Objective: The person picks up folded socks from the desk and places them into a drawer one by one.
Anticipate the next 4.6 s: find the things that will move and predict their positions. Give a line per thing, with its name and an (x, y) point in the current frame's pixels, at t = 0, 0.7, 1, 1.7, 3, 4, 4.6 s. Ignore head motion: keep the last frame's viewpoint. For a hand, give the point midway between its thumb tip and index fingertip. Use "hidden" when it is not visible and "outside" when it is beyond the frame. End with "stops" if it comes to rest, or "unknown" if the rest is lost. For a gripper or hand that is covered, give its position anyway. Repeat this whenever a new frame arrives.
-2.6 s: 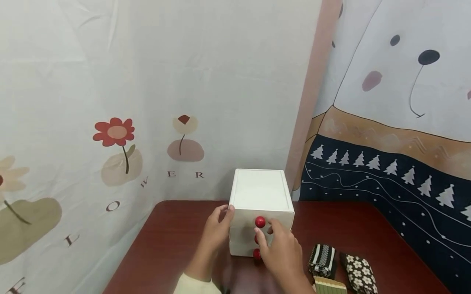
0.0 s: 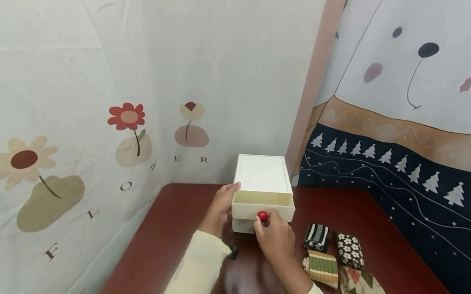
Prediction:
white drawer with red knob: (263, 211) (263, 216) (263, 217) stops
green and orange striped socks: (322, 268) (322, 268) (322, 268) (322, 268) (315, 264) (313, 260) (312, 244)
right hand: (256, 220) (256, 226) (256, 228) (259, 235) (308, 267) (306, 263) (305, 247)

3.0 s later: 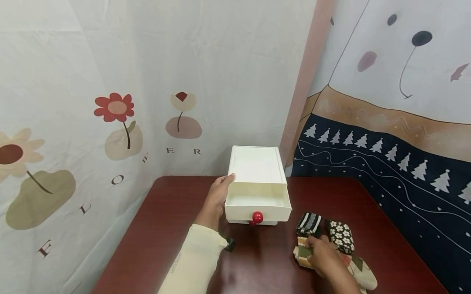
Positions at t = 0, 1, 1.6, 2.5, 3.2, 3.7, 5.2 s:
green and orange striped socks: (309, 252) (307, 249) (306, 233) (265, 195) (252, 182) (245, 188) (237, 195)
right hand: (301, 255) (300, 252) (299, 237) (259, 199) (245, 183) (238, 189) (233, 198)

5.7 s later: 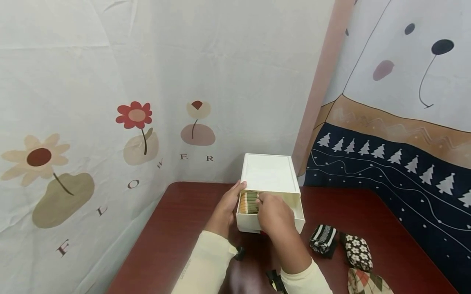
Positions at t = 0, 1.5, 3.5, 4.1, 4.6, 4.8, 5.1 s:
beige argyle socks: (368, 283) (368, 283) (363, 288) (357, 285) (353, 259) (352, 246) (345, 229)
right hand: (251, 201) (313, 213) (359, 289) (347, 280) (344, 252) (343, 239) (340, 220)

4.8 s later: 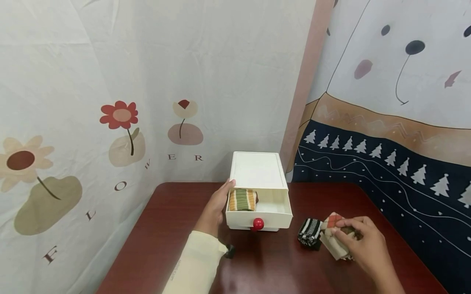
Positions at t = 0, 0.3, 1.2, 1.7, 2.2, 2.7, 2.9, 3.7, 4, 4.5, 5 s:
beige argyle socks: (337, 236) (330, 220) (286, 194) (266, 192) (267, 194) (269, 198) stops
right hand: (329, 231) (326, 213) (287, 191) (262, 191) (262, 195) (264, 200) (265, 202) (262, 205) (259, 205) (260, 216) (252, 225)

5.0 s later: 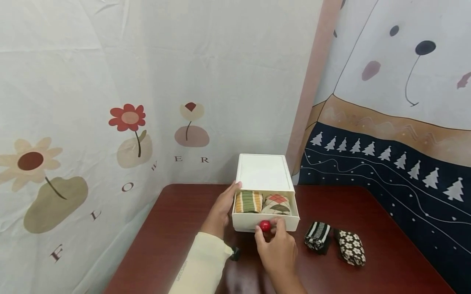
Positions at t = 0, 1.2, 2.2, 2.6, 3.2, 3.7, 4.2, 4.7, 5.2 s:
white drawer with red knob: (265, 220) (265, 214) (264, 201) stops
right hand: (257, 227) (257, 222) (257, 208) (256, 206) (256, 204) (256, 205) (254, 219) (254, 221) (256, 229)

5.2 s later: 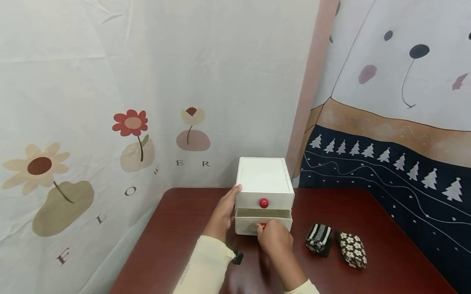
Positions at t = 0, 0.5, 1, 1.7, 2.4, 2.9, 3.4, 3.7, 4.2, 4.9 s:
black and white striped socks: (319, 238) (319, 238) (319, 238) (319, 238) (316, 235) (316, 236) (315, 237) (316, 237) (319, 231) (313, 212)
right hand: (256, 231) (257, 238) (257, 242) (290, 243) (311, 234) (310, 235) (308, 238) (310, 238) (313, 230) (306, 215)

